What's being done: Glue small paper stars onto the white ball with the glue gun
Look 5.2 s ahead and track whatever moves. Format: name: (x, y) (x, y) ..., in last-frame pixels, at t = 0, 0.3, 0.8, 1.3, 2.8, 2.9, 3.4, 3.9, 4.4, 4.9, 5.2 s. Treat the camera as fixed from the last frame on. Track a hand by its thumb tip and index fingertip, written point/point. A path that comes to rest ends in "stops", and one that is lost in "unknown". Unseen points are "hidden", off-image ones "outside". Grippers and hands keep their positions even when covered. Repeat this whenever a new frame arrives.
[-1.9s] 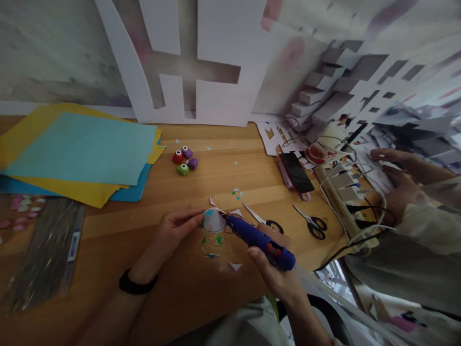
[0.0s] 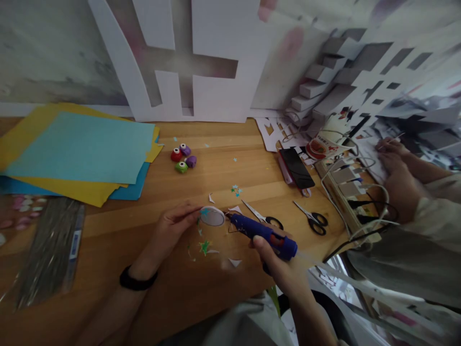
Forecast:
white round craft base with wired stars: (212, 216) (208, 215) (207, 206) (201, 201) (204, 210) stops
blue hot glue gun: (264, 236) (258, 246) (305, 210) (301, 208) stops
purple tweezers: hidden (237, 218) (237, 218) (237, 218) (248, 194) (248, 194) (245, 192) (242, 193) stops
left hand: (203, 213)/(204, 209) (200, 209)/(200, 204) (196, 207)/(193, 202) (191, 205)/(183, 202) (194, 204)/(193, 201) (193, 204)/(192, 202) (193, 203)/(193, 202) (194, 203)/(193, 202) (192, 204)/(192, 202) (194, 203)/(194, 201) (194, 203)/(196, 202)
right hand: (252, 232)/(246, 237) (250, 249)/(250, 243) (292, 212)/(293, 218) (289, 258)/(302, 272) (245, 195)/(248, 199) (244, 194)/(247, 198) (242, 194)/(244, 197) (241, 197)/(244, 199) stops

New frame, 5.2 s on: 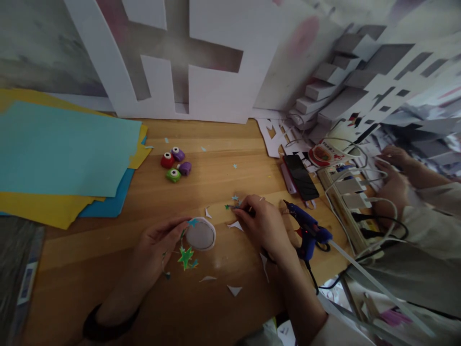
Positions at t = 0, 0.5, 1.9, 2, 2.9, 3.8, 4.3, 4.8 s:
white round craft base with wired stars: (200, 235) (201, 234) (202, 234) (203, 234) (203, 234) (201, 229) (201, 237) (214, 248)
blue hot glue gun: (308, 224) (308, 224) (308, 224) (308, 224) (308, 224) (308, 224) (308, 224) (318, 232)
purple tweezers: (241, 210) (241, 220) (230, 229) (230, 229) (234, 227) (243, 252) (247, 264) (247, 264)
small green paper star: (228, 207) (224, 217) (207, 224) (208, 224) (210, 224) (198, 213) (198, 220) (205, 233)
left hand: (187, 224)/(190, 219) (191, 223)/(192, 219) (191, 225)/(194, 221) (189, 225)/(193, 220) (190, 225)/(194, 220) (191, 232)/(186, 221) (191, 238)/(190, 233) (204, 263)/(193, 246)
right hand: (237, 210)/(240, 213) (236, 220)/(246, 228) (222, 228)/(231, 235) (223, 227)/(232, 233) (225, 228)/(234, 231) (229, 250)/(228, 251) (308, 268)/(314, 272) (312, 238)/(310, 240)

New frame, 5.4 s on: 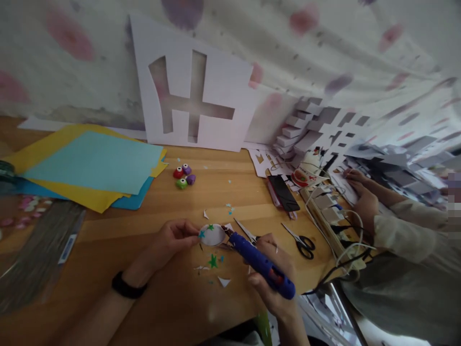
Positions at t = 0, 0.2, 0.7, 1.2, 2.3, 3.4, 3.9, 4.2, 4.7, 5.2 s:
white round craft base with wired stars: (212, 235) (213, 236) (212, 233) (212, 231) (212, 228) (214, 228) (202, 219) (202, 217) (203, 216) (195, 218)
blue hot glue gun: (261, 262) (256, 262) (255, 257) (256, 255) (254, 257) (259, 242) (284, 223) stops
small green paper star: (211, 227) (213, 227) (213, 225) (212, 224) (212, 222) (214, 221) (198, 207) (197, 205) (199, 205) (192, 206)
left hand: (201, 239)/(196, 238) (205, 238)/(197, 237) (204, 236)/(196, 236) (205, 237)/(197, 234) (206, 233)/(196, 234) (209, 234)/(199, 234) (194, 223)/(186, 220) (191, 218)/(181, 216) (194, 221)/(183, 216) (183, 219)/(175, 212)
right hand: (250, 283)/(249, 271) (246, 272)/(250, 271) (245, 261)/(249, 262) (245, 260)/(251, 263) (242, 259)/(251, 262) (248, 237)/(247, 257) (273, 220)/(276, 231) (275, 260)/(288, 276) (256, 233)/(253, 229) (225, 249)/(226, 243)

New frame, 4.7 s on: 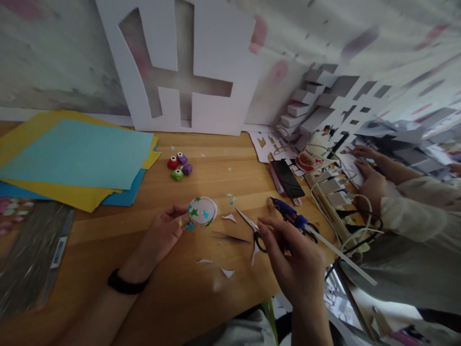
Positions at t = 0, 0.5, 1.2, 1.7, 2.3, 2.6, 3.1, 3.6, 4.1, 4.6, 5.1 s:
purple tweezers: (232, 236) (229, 238) (248, 200) (235, 194) (238, 193) (235, 206) (241, 208) (240, 207) (240, 208) (242, 204) (244, 206)
left hand: (193, 217)/(182, 211) (181, 215)/(172, 207) unknown
right hand: (262, 229)/(258, 225) (228, 241)/(229, 234) (238, 204)/(241, 202) (234, 195)/(236, 198) (232, 194)/(235, 198) (224, 209)/(230, 213) (237, 206)/(240, 211) (235, 207)/(237, 209) (233, 208)/(238, 209) (238, 204)/(243, 207) (240, 206)/(246, 209)

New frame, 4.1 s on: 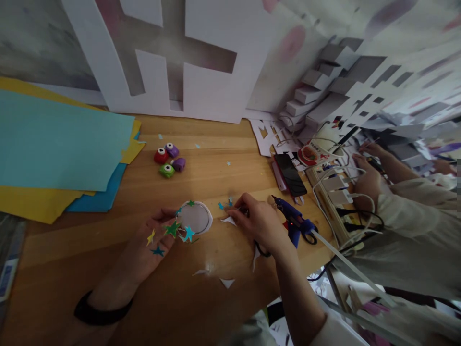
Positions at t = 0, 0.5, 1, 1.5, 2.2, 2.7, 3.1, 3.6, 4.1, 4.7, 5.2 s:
white round craft base with wired stars: (195, 217) (195, 217) (195, 218) (196, 218) (198, 219) (199, 219) (198, 220) (198, 220) (197, 221) (198, 221) (177, 230)
purple tweezers: (240, 210) (242, 205) (244, 207) (243, 208) (246, 209) (235, 218) (234, 220) (233, 220) (233, 221) (236, 220) (255, 244)
small green paper star: (191, 203) (192, 203) (192, 203) (192, 204) (196, 205) (198, 206) (198, 206) (198, 207) (198, 207) (199, 207) (188, 219)
small blue paper star: (230, 204) (232, 201) (231, 202) (229, 203) (230, 206) (209, 212) (205, 212) (204, 212) (203, 212) (203, 213) (187, 236)
left hand: (178, 222)/(173, 213) (177, 225)/(173, 214) (178, 224)/(173, 214) (179, 220)/(172, 213) (185, 222)/(176, 215) (188, 220)/(179, 216) (188, 220)/(182, 216) (186, 222)/(181, 217) (187, 221)/(181, 217) (187, 221)/(181, 216) (175, 217)/(166, 216)
right hand: (232, 209)/(238, 211) (237, 204)/(243, 207) (240, 206)/(246, 209) (236, 208)/(242, 212) (239, 209)/(245, 215) (224, 217)/(232, 223) (220, 218)/(228, 224) (219, 218)/(227, 222) (219, 219)/(227, 224) (223, 220)/(232, 223) (240, 242)/(244, 244)

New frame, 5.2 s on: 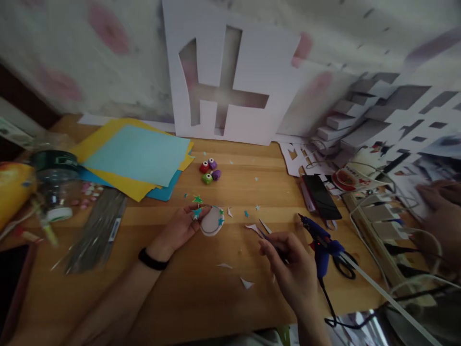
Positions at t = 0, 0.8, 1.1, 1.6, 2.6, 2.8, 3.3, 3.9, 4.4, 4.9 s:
white round craft base with wired stars: (212, 221) (222, 230) (222, 213) (219, 209) (222, 211) (223, 213) (230, 218) stops
blue hot glue gun: (321, 239) (321, 239) (321, 239) (321, 239) (321, 239) (322, 244) (324, 263) (283, 244) (280, 243) (279, 244)
purple tweezers: (274, 245) (250, 252) (259, 250) (248, 246) (248, 255) stops
small blue paper star: (221, 222) hidden hidden hidden (219, 204) (225, 201) (232, 207) stops
left hand: (212, 210)/(205, 209) (220, 223)/(216, 216) (217, 215)/(213, 203) (215, 213)/(210, 207) (215, 211)/(212, 208) (215, 214)/(213, 210) (222, 219)/(220, 215) (222, 222)/(220, 220) stops
right hand: (261, 241)/(265, 245) (240, 247)/(242, 251) (246, 243)/(249, 244) (242, 241)/(238, 239) (318, 262)/(344, 281) unknown

